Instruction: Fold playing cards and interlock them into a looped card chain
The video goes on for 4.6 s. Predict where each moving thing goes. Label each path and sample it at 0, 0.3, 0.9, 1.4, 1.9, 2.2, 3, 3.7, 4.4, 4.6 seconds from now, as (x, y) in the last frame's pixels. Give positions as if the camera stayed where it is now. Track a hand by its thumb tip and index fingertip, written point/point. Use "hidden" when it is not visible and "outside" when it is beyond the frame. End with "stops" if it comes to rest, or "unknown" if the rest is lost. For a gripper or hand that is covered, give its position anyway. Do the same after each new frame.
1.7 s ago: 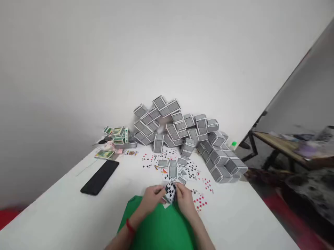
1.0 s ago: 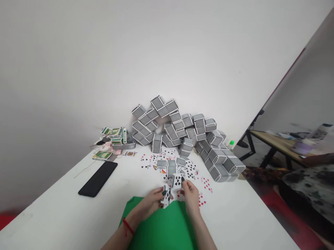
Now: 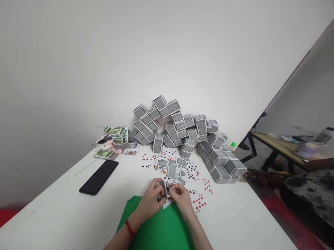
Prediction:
left hand: (162, 199)/(163, 199) (161, 199)/(163, 199) (166, 195)/(164, 197) (164, 190)/(169, 190) (165, 199)/(168, 184) (165, 199)/(167, 182) (165, 198)/(166, 180) (161, 199)/(167, 182) (162, 188)/(162, 177) (159, 186)/(161, 190)
right hand: (169, 190)/(172, 192) (166, 192)/(170, 194) (168, 194)/(173, 180) (165, 200)/(169, 179) (168, 197)/(169, 179) (168, 194)/(168, 179) (168, 191)/(164, 182) (167, 192)/(166, 200) (167, 189)/(169, 194) (167, 189)/(166, 195)

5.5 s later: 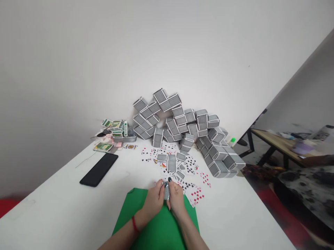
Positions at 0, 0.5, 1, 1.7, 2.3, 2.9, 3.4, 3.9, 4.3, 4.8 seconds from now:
five of diamonds playing card: hidden hidden hidden (162, 183) (160, 180) (157, 171) (164, 177) (163, 183) (164, 184) (163, 188)
red diamonds playing card: hidden hidden hidden (172, 182) (173, 182) (172, 175) (167, 183) (172, 182) (171, 180) (171, 183)
left hand: (164, 187)/(165, 192) (161, 180)/(163, 186) (159, 181)/(159, 189) (163, 192)/(161, 177) (156, 177)/(154, 180) (154, 172)/(151, 176) (160, 178)/(159, 179) (162, 180)/(160, 181) (163, 184)/(161, 179) (161, 182)/(162, 182)
right hand: (172, 180)/(168, 193) (169, 180)/(166, 189) (167, 181)/(165, 188) (173, 188)/(177, 176) (174, 184)/(179, 183) (176, 177)/(174, 176) (164, 184)/(164, 185) (172, 179)/(175, 187) (168, 181)/(169, 185) (168, 186)/(170, 188)

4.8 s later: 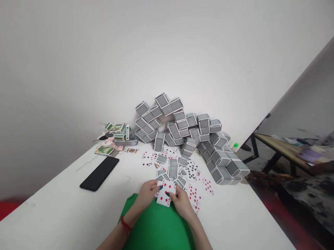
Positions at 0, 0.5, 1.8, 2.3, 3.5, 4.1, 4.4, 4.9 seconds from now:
left hand: (162, 188)/(163, 188) (161, 187)/(162, 185) (164, 187)/(164, 194) (162, 188)/(158, 196) (164, 193)/(165, 194) (161, 186)/(163, 190) (162, 186)/(163, 189) (162, 189)/(164, 183)
right hand: (169, 192)/(171, 194) (170, 188)/(170, 195) (168, 189)/(169, 196) (167, 190)/(167, 196) (166, 193)/(164, 198) (167, 193)/(170, 197) (169, 189)/(172, 195) (172, 188)/(171, 184)

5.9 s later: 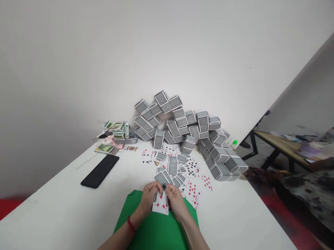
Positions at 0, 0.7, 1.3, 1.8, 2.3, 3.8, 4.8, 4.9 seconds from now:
five of diamonds playing card: (161, 202) (162, 199) (164, 184) (166, 183) (164, 186) stops
left hand: (158, 190)/(161, 194) (162, 182)/(161, 191) (165, 185)/(162, 186) (162, 179)/(169, 184) (162, 182)/(163, 190) (160, 183)/(162, 189) (163, 184)/(161, 194) (162, 185)/(160, 195)
right hand: (164, 186)/(166, 194) (168, 187)/(166, 191) (171, 183)/(169, 182) (173, 182)/(170, 185) (169, 185)/(167, 184) (160, 192)/(159, 202) (171, 184)/(168, 195) (170, 186)/(168, 197)

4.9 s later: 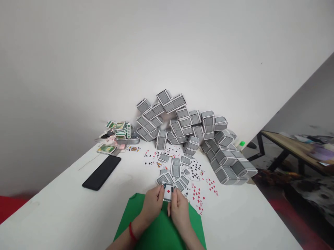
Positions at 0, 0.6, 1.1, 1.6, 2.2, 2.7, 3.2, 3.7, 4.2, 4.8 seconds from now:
red diamonds playing card: hidden hidden hidden hidden (171, 191) (182, 180) (178, 184) (173, 188) (171, 189) (171, 190)
left hand: (165, 188)/(163, 199) (165, 187)/(164, 199) (165, 187)/(163, 199) (166, 188)/(168, 183) (167, 190)/(171, 190) (171, 198)/(168, 197) (164, 199)/(165, 198) (163, 198)/(165, 198) (163, 199)/(166, 199) (168, 200)/(167, 199)
right hand: (174, 190)/(171, 201) (173, 191)/(170, 184) (169, 191)/(167, 187) (172, 190)/(170, 184) (176, 187)/(171, 183) (186, 183)/(183, 180) unknown

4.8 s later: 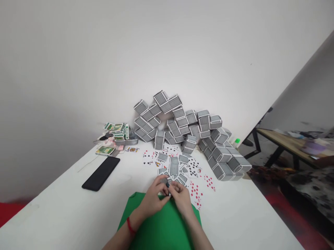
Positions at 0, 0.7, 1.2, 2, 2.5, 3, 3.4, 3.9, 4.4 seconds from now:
left hand: (167, 197)/(166, 196) (168, 195)/(172, 181) (168, 197)/(169, 180) (164, 195)/(168, 178) (163, 194)/(168, 178) (163, 195)/(169, 178) (164, 183)/(164, 182) (166, 182)/(166, 186) (162, 185)/(164, 190)
right hand: (169, 185)/(169, 183) (169, 192)/(169, 178) (171, 190)/(170, 179) (169, 189)/(166, 179) (171, 184)/(168, 189) (171, 185)/(169, 193) (171, 185)/(169, 183) (170, 184)/(167, 188) (170, 185)/(167, 189)

